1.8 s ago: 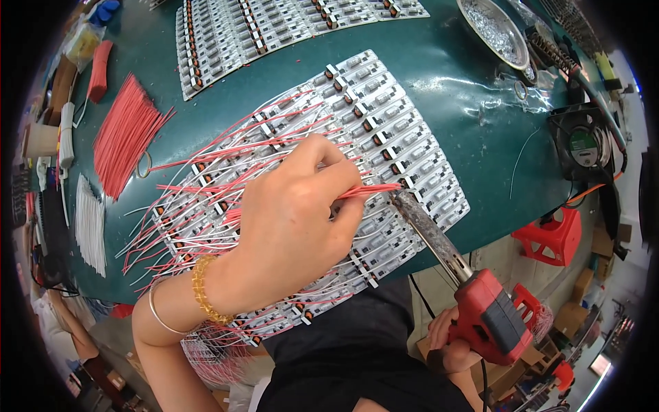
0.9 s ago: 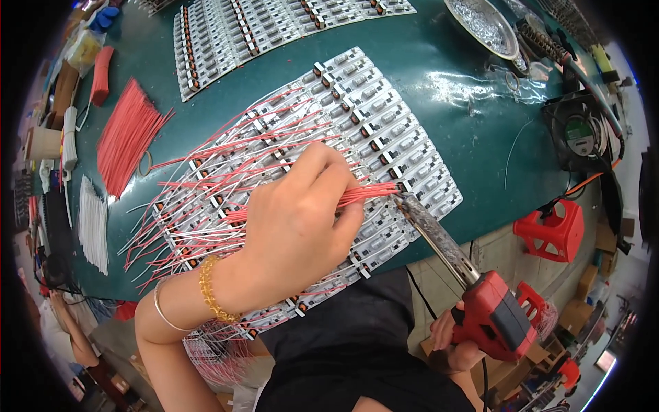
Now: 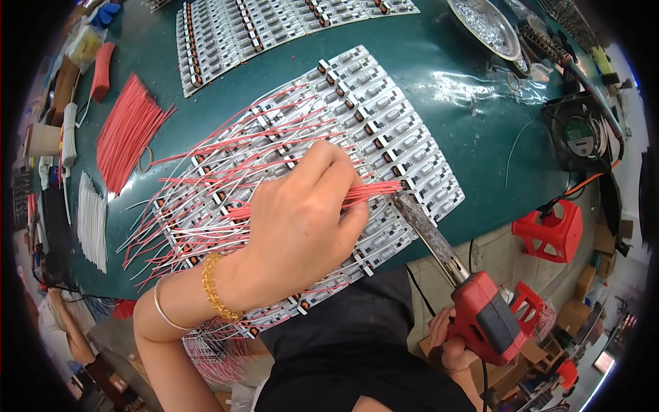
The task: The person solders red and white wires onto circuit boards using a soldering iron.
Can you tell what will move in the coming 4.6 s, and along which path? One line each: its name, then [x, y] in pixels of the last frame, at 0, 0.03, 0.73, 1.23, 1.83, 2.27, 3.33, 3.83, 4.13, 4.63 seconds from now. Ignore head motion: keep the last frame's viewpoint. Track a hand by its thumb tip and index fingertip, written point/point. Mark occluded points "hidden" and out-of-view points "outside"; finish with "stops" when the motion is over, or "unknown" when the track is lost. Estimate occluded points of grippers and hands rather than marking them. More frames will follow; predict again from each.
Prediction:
red soldering gun: [472, 293] [472, 294] [485, 301] [482, 302] [486, 302] [480, 301] [480, 302] [483, 306] stops
small bunch of red wires: [350, 194] [350, 193] [353, 202] [358, 207] [347, 196] [355, 211] [352, 207] [353, 207] [350, 206] [346, 208]
left hand: [355, 198]/[345, 188] [355, 199]/[346, 188] [356, 204]/[351, 197] [363, 215]/[356, 204] [352, 205]/[352, 196] [351, 226]/[343, 212] [354, 223]/[350, 209] [353, 223]/[349, 210] [353, 224]/[347, 211] [358, 216]/[349, 205]
right hand: [462, 346]/[453, 295] [463, 346]/[454, 295] [473, 359]/[462, 296] [471, 360]/[461, 306] [475, 363]/[466, 301] [470, 361]/[443, 330] [473, 357]/[461, 308] [473, 359]/[464, 305] [468, 364]/[464, 299] [473, 363]/[462, 295]

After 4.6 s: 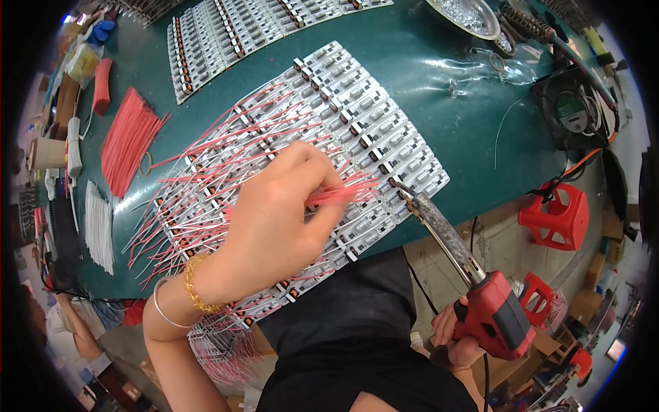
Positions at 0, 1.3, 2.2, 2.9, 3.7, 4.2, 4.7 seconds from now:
red soldering gun: [485, 291] [472, 286] [574, 92] [496, 304] [488, 296] [499, 307] [476, 302]
small bunch of red wires: [327, 196] [346, 196] [340, 175] [357, 198] [363, 203] [365, 219] [376, 222]
left hand: [340, 203]/[330, 192] [341, 200]/[338, 194] [325, 182]/[325, 180] [360, 209]/[348, 200] [352, 208]/[347, 207] [363, 222]/[358, 219] [360, 225]/[358, 226]
right hand: [472, 354]/[460, 284] [454, 351]/[452, 292] [563, 128]/[549, 111] [489, 368]/[478, 299] [479, 353]/[468, 291] [489, 366]/[478, 300] [467, 355]/[454, 307]

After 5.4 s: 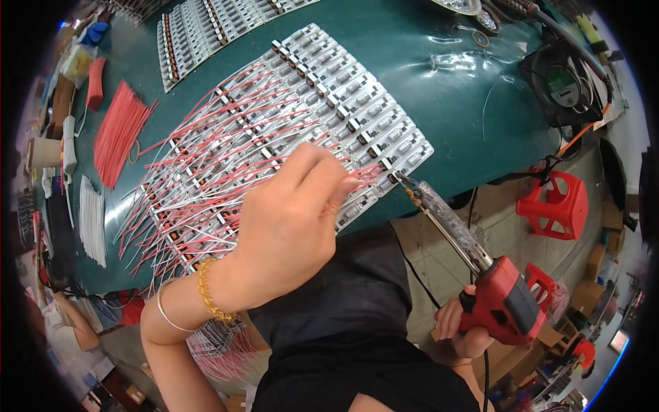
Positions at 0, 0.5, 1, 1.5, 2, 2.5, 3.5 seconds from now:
red soldering gun: [491, 276] [498, 289] [486, 290] [479, 293] [485, 295] [486, 278] [522, 218]
small bunch of red wires: [352, 180] [366, 190] [367, 195] [368, 200] [368, 201] [346, 219] hidden
left hand: [347, 187]/[333, 183] [365, 205]/[353, 202] [361, 205]/[348, 197] [355, 209]/[350, 198] [356, 209]/[350, 199] [320, 213]/[317, 206] [224, 262]/[201, 204]
right hand: [483, 345]/[462, 276] [487, 355]/[468, 288] [480, 357]/[456, 301] [465, 350]/[451, 332] [461, 349]/[462, 316] [476, 343]/[458, 279] [499, 273]/[505, 224]

